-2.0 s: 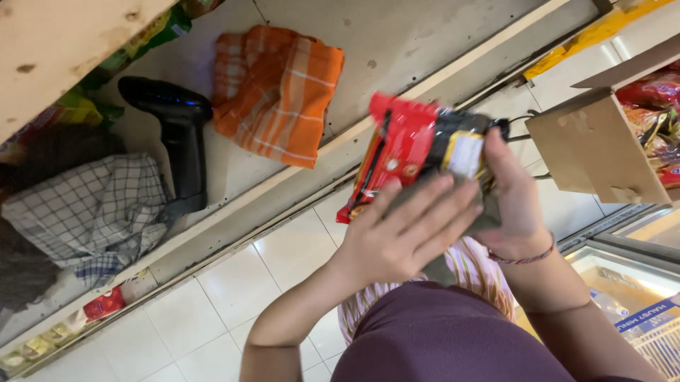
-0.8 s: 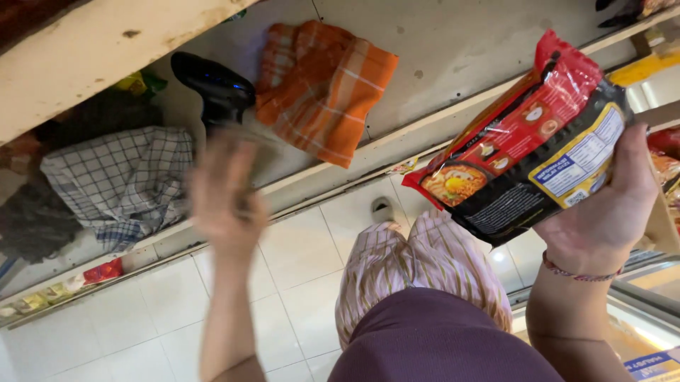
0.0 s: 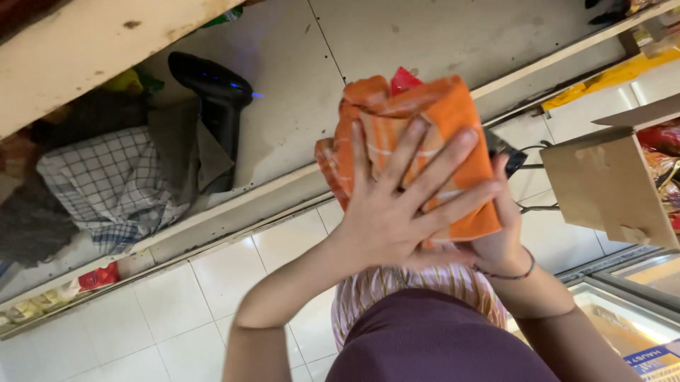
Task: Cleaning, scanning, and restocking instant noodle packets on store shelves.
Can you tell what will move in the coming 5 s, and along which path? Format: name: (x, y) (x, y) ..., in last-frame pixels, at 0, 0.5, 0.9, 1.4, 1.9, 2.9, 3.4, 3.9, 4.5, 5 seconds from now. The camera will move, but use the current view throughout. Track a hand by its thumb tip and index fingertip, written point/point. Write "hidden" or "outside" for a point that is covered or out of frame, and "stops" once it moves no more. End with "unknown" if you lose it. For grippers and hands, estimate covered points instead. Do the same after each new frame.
red and black noodle packet: (467, 154) (481, 170) (427, 190) (435, 163) (457, 181) (511, 101) (390, 166) (388, 125) (434, 97) (439, 99)
orange plaid cloth: (414, 159) (409, 141) (337, 184) (361, 232) (371, 175) (271, 89) stops
black barcode scanner: (218, 104) (218, 104) (218, 104) (218, 104) (218, 104) (218, 104) (218, 104) (187, 104) (282, 160) (382, 264)
left hand: (472, 247)/(477, 176) (471, 208)/(466, 130) (435, 269)/(327, 205) (419, 311)/(442, 297) (435, 253)/(432, 173) (363, 154)/(378, 122) (355, 207)/(345, 191) (232, 133)/(174, 112) (311, 205)/(262, 155) (391, 320)/(387, 289)
right hand: (508, 163)/(451, 142) (502, 173)/(450, 146) (541, 158)/(470, 124) (488, 158)/(425, 139) (452, 200)/(441, 169) (642, 66)/(590, 28) (453, 187)/(401, 98) (426, 110)/(409, 98) (511, 94)/(445, 76) (522, 90)/(455, 68)

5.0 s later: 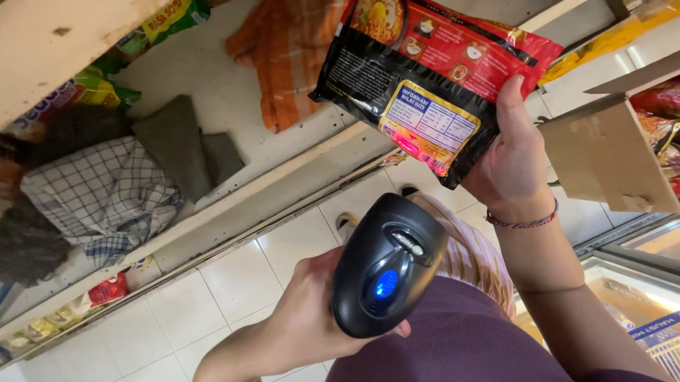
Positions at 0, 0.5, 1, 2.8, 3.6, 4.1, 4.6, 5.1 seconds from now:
red and black noodle packet: (433, 85) (434, 80) (410, 91) hidden outside hidden hidden hidden
red and black noodle packet: hidden hidden hidden hidden outside outside (603, 123) outside
black barcode scanner: (385, 271) (387, 281) (181, 102) (106, 132) stops
left hand: (400, 326)/(393, 294) (400, 332)/(392, 288) (216, 132)/(163, 116) unknown
right hand: (519, 71)/(445, 53) (524, 65)/(458, 49) (488, 87)/(433, 72) (551, 270)/(562, 243) unknown

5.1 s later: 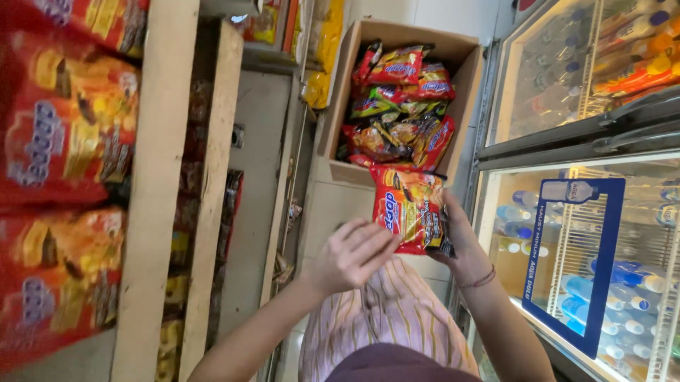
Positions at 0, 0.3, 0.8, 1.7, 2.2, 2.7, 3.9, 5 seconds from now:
red and black noodle packet: (410, 210) hidden outside outside outside outside outside outside
left hand: (383, 253)/(392, 232) (337, 333)/(343, 323) outside outside outside outside outside outside
right hand: (460, 193)/(412, 204) (414, 235)/(403, 197) outside/(224, 351) outside outside outside outside outside

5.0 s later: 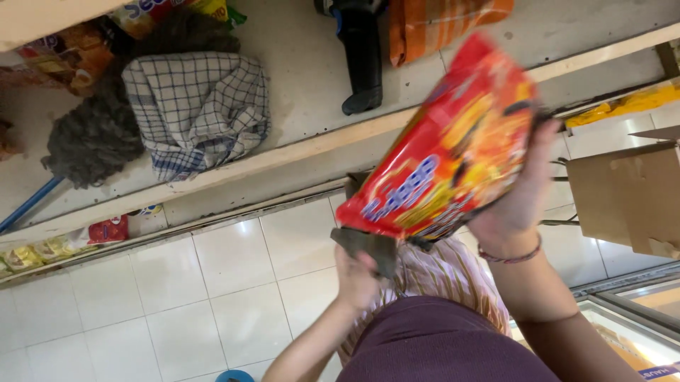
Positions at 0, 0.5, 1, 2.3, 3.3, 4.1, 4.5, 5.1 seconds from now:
red and black noodle packet: (446, 154) (445, 168) (444, 183) (612, 69) hidden (571, 84) (514, 81) (578, 49)
dark olive cloth: (367, 242) (391, 237) (427, 143) (336, 114) (289, 53) stops
orange plaid cloth: (444, 23) (444, 23) (444, 23) (444, 23) outside (447, 107) (656, 112) (673, 105)
left hand: (381, 253)/(377, 215) (391, 253)/(392, 231) (438, 180)/(431, 132) (350, 130)/(362, 100) (626, 129)/(627, 66) (512, 189)/(494, 159) (560, 203)/(609, 182) (577, 165)/(605, 139)
right hand: (562, 121)/(508, 86) (475, 156)/(449, 137) (475, 175)/(442, 156) outside (664, 87)/(603, 81) outside/(626, 24) (592, 61)/(519, 104) outside/(595, 39)

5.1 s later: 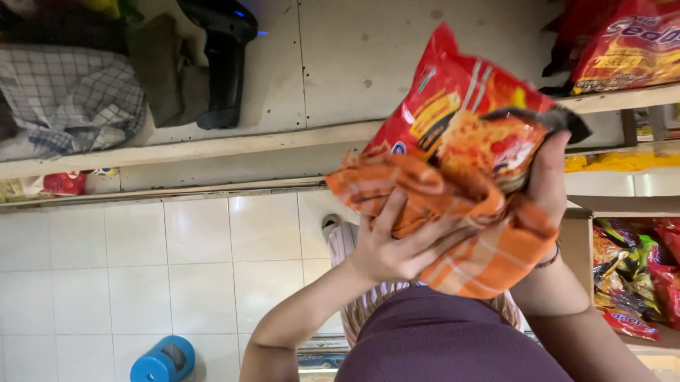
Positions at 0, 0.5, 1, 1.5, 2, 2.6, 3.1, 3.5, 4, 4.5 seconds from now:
red and black noodle packet: (473, 122) (508, 107) (629, 138) (421, 147) (447, 124) (510, 85) (509, 79) (516, 77) (519, 79) (505, 84)
orange plaid cloth: (446, 221) (427, 198) outside stops
black barcode scanner: (225, 45) (225, 45) (225, 45) (225, 45) (305, 20) (359, 113) (449, 257) (432, 261) (428, 262) (264, 35)
left hand: (452, 234)/(471, 217) (410, 212)/(433, 203) (422, 130)/(422, 48) (365, 146)/(401, 127) (320, 67)/(287, 35) (333, 185)/(330, 142) (363, 315)/(410, 255) (353, 321)/(391, 245) (348, 320)/(380, 235) (283, 85)/(247, 33)
right hand: (553, 140)/(493, 114) (595, 116)/(542, 86) outside (496, 195)/(568, 90) (508, 143)/(485, 121) (563, 109)/(552, 85) (575, 95)/(560, 67) (581, 91)/(565, 61) (586, 91)/(571, 62) (542, 119)/(550, 93)

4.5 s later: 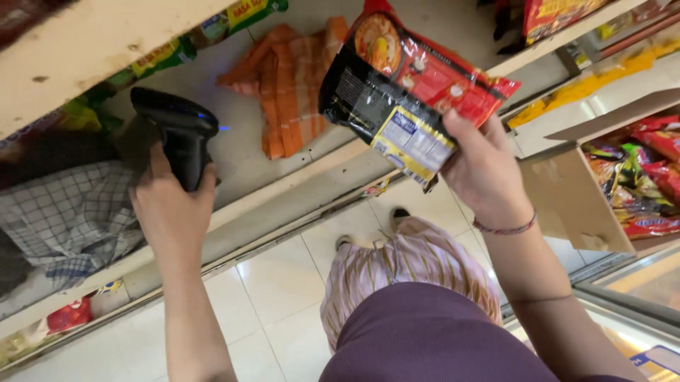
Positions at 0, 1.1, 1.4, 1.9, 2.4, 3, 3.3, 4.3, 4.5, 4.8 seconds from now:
red and black noodle packet: (409, 95) (341, 15) hidden hidden hidden hidden hidden hidden hidden hidden
black barcode scanner: (181, 129) (164, 135) stops
left hand: (214, 169)/(161, 139) (330, 43)/(302, 7) outside outside outside (486, 193)/(486, 180) (501, 162)/(495, 155) (551, 154)/(562, 131) (571, 150)/(572, 125) (556, 146)/(553, 127)
right hand: (452, 115)/(451, 89) (442, 58)/(453, 7) (469, 126)/(470, 99) (467, 159)/(465, 133) (467, 172)/(470, 152) (521, 214)/(525, 208) (529, 193)/(543, 191) (572, 161)/(565, 157) (607, 182)/(591, 168) (590, 178)/(582, 164)

